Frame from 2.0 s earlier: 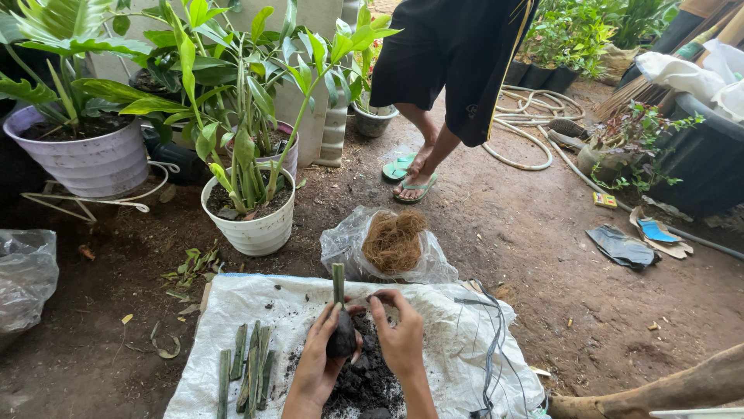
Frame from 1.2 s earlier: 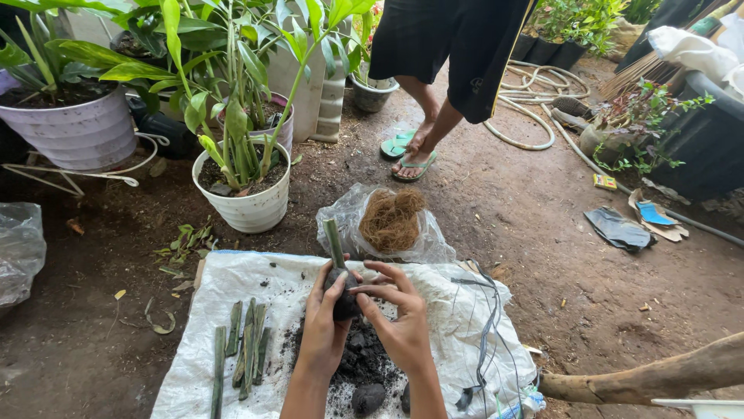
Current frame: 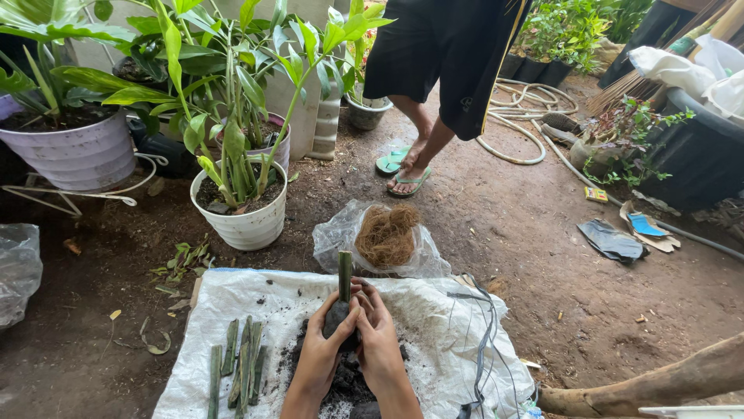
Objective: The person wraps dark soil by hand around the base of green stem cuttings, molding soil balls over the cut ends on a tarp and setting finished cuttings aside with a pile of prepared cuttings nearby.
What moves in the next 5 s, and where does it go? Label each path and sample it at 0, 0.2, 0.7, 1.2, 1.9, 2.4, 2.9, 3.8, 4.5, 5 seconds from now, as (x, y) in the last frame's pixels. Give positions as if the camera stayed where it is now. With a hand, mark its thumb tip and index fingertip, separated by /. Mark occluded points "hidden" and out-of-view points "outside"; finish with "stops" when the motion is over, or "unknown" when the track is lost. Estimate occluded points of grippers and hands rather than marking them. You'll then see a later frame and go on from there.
green stem cutting with soil ball: (339, 313) (340, 316) (329, 315) (338, 317) (335, 315) (302, 313) (296, 312) (323, 322) (329, 323) (310, 321)
small clump of dark soil: hidden hidden hidden hidden hidden hidden (360, 351) (362, 286) (352, 285) (336, 293)
left hand: (352, 313)/(354, 292) (328, 300)/(347, 290) (309, 297)/(329, 286) (319, 304)/(333, 292) (350, 313)/(350, 299) (308, 307)/(310, 292) (301, 304)/(304, 290) (340, 327)/(342, 304) (349, 333)/(345, 288) (329, 328)/(327, 292)
right hand: (355, 300)/(353, 281) (352, 299)/(346, 285) (346, 306)/(346, 301) (329, 320)/(342, 276) (381, 290)/(346, 289) (335, 354)/(357, 320) (336, 359)/(349, 335) (374, 289)/(367, 278) (364, 285)/(358, 284) (354, 286)/(346, 287)

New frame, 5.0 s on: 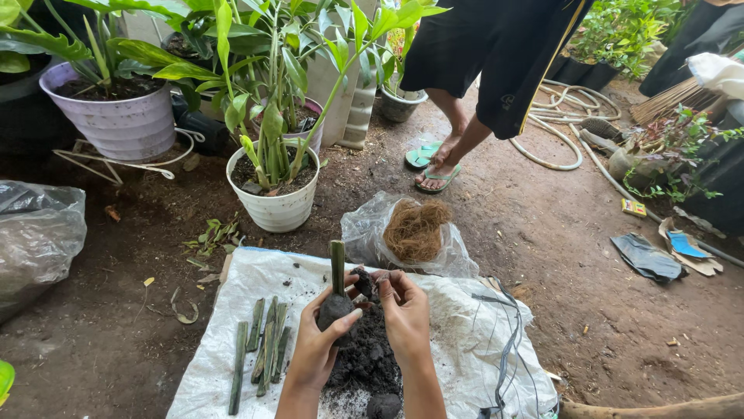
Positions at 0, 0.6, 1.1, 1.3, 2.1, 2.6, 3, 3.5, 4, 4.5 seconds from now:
green stem cutting with soil ball: (336, 308) (332, 306) (327, 304) (334, 307) (349, 310) (352, 312) (349, 310) (336, 305) (338, 308) (355, 314)
small clump of dark soil: (363, 283) (358, 276) (350, 273) (358, 278) (372, 286) (375, 286) (372, 283) (356, 274) (362, 278) (377, 286)
left hand: (355, 317)/(354, 281) (349, 308)/(350, 272) (341, 305)/(344, 270) (352, 311)/(351, 274) (374, 319)/(369, 282) (377, 321)/(371, 283) (375, 318)/(367, 278) (359, 306)/(347, 268) (363, 315)/(354, 272) (380, 320)/(374, 281)
right hand: (381, 278)/(372, 278) (393, 276)/(385, 284) (391, 290)/(389, 305) (389, 301)/(390, 293) (384, 295)/(386, 289) (386, 292)/(392, 292) (402, 286)/(402, 289) (415, 283)/(416, 285) (400, 289)/(397, 278) (394, 293)/(396, 286)

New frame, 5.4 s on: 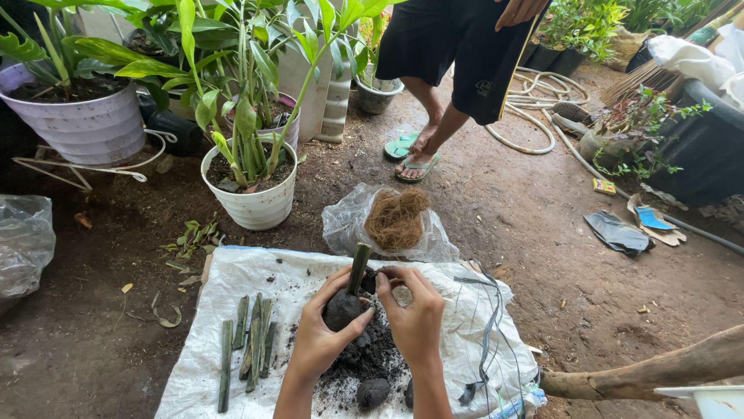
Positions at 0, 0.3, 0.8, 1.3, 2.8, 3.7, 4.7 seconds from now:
green stem cutting with soil ball: (345, 307) (345, 311) (350, 322) (353, 321) (348, 296) (349, 299) (343, 309)
small clump of dark soil: (369, 280) (372, 289) hidden hidden (406, 284) (372, 288) (394, 279)
left hand: (370, 315)/(363, 274) (371, 325)/(366, 281) (370, 340)/(370, 297) (372, 339)/(374, 296) (358, 289)/(353, 275) (327, 274)/(352, 273) (356, 299)/(351, 298)
right hand: (382, 278)/(384, 271) (382, 278)/(382, 264) (376, 289)/(376, 281) (379, 286)/(380, 281) (398, 283)/(390, 280) (360, 298)/(366, 275) (387, 281)/(384, 268)

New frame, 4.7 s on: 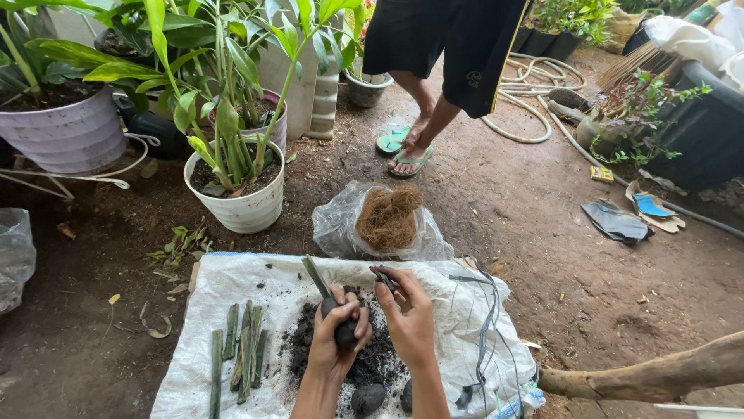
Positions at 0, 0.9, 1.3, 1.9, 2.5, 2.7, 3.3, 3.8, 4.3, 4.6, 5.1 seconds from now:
green stem cutting with soil ball: (335, 314) (345, 312) (342, 315) (338, 316) (325, 316) (328, 318) (346, 328) (350, 329) (339, 324) (352, 328) (353, 326)
small clump of dark soil: (385, 283) (383, 291) (372, 287) (371, 289) (373, 334) (373, 342) (370, 373) stops
tiny pinch of dark soil: hidden hidden hidden hidden hidden hidden (376, 276) (383, 281) (398, 279) stops
left hand: (348, 304)/(343, 302) (349, 294)/(352, 288) (354, 308)/(361, 289) (349, 310)/(364, 284) (330, 306)/(355, 267) (331, 314)/(352, 273) (350, 321)/(375, 278) (354, 324)/(378, 274) (344, 316)/(367, 267) (362, 322)/(381, 284) (361, 316)/(381, 287)
right hand: (378, 285)/(376, 270) (365, 296)/(375, 276) (368, 292)/(370, 279) (374, 289)/(377, 272) (367, 344)/(363, 332) (356, 342)/(360, 328) (373, 289)/(378, 271) (384, 282)/(386, 278) (407, 275)/(402, 275) (396, 278)/(396, 277) (391, 279)/(393, 276)

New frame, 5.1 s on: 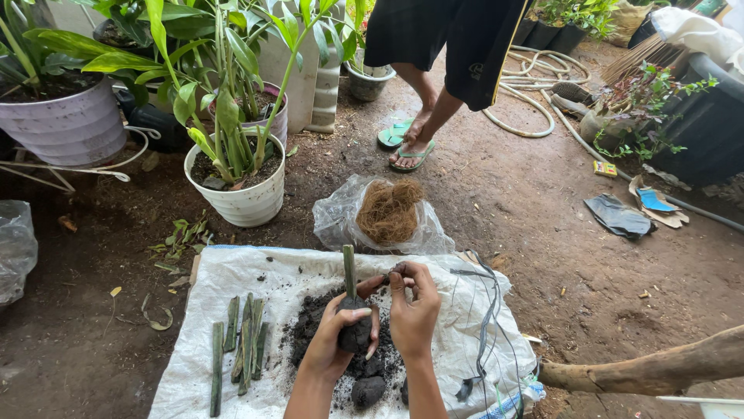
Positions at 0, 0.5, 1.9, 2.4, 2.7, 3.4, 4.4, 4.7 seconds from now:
green stem cutting with soil ball: (353, 319) (346, 315) (345, 318) (335, 300) (340, 293) (326, 286) (337, 295) (337, 296)
tiny pinch of dark soil: (393, 274) (409, 271) hidden (382, 282) (369, 280) hidden hidden hidden
left hand: (361, 309)/(382, 280) (351, 306)/(373, 275) (360, 315)/(369, 292) (317, 280)/(347, 282) (320, 274)/(349, 271) (333, 280)/(331, 263) (339, 287)/(340, 265) (338, 288)/(340, 268)
right hand: (391, 273)/(393, 269) (416, 266)/(415, 263) (370, 296)/(364, 283) (385, 280)/(380, 275) (371, 284)/(366, 276) (345, 297)/(345, 268) (345, 298)/(350, 258) (347, 290)/(353, 257)

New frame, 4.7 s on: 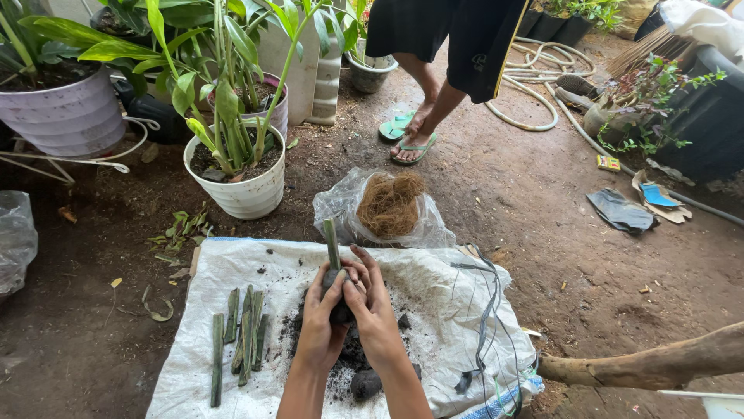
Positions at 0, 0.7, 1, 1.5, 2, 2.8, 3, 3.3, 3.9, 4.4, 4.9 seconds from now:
green stem cutting with soil ball: (337, 289) (353, 297) (348, 297) (358, 300) (355, 304) (342, 296) (339, 297) (344, 298) (317, 282) (321, 283) (342, 290)
left hand: (338, 281)/(340, 261) (326, 271)/(361, 273) (322, 273)/(353, 276) (338, 276)/(363, 274) (337, 279)/(359, 271) (333, 271)/(348, 280) (326, 272)/(345, 280) (324, 271)/(347, 280) (295, 273)/(304, 264) (302, 272)/(310, 263) (330, 273)/(342, 270)
right hand: (347, 283)/(353, 250) (379, 273)/(356, 261) (345, 295)/(347, 265) (362, 274)/(350, 268) (362, 279)/(352, 259) (348, 291)/(343, 259) (340, 302)/(341, 264) (358, 284)/(343, 264) (345, 289)/(344, 272) (361, 281)/(362, 276) (355, 281)/(352, 267)

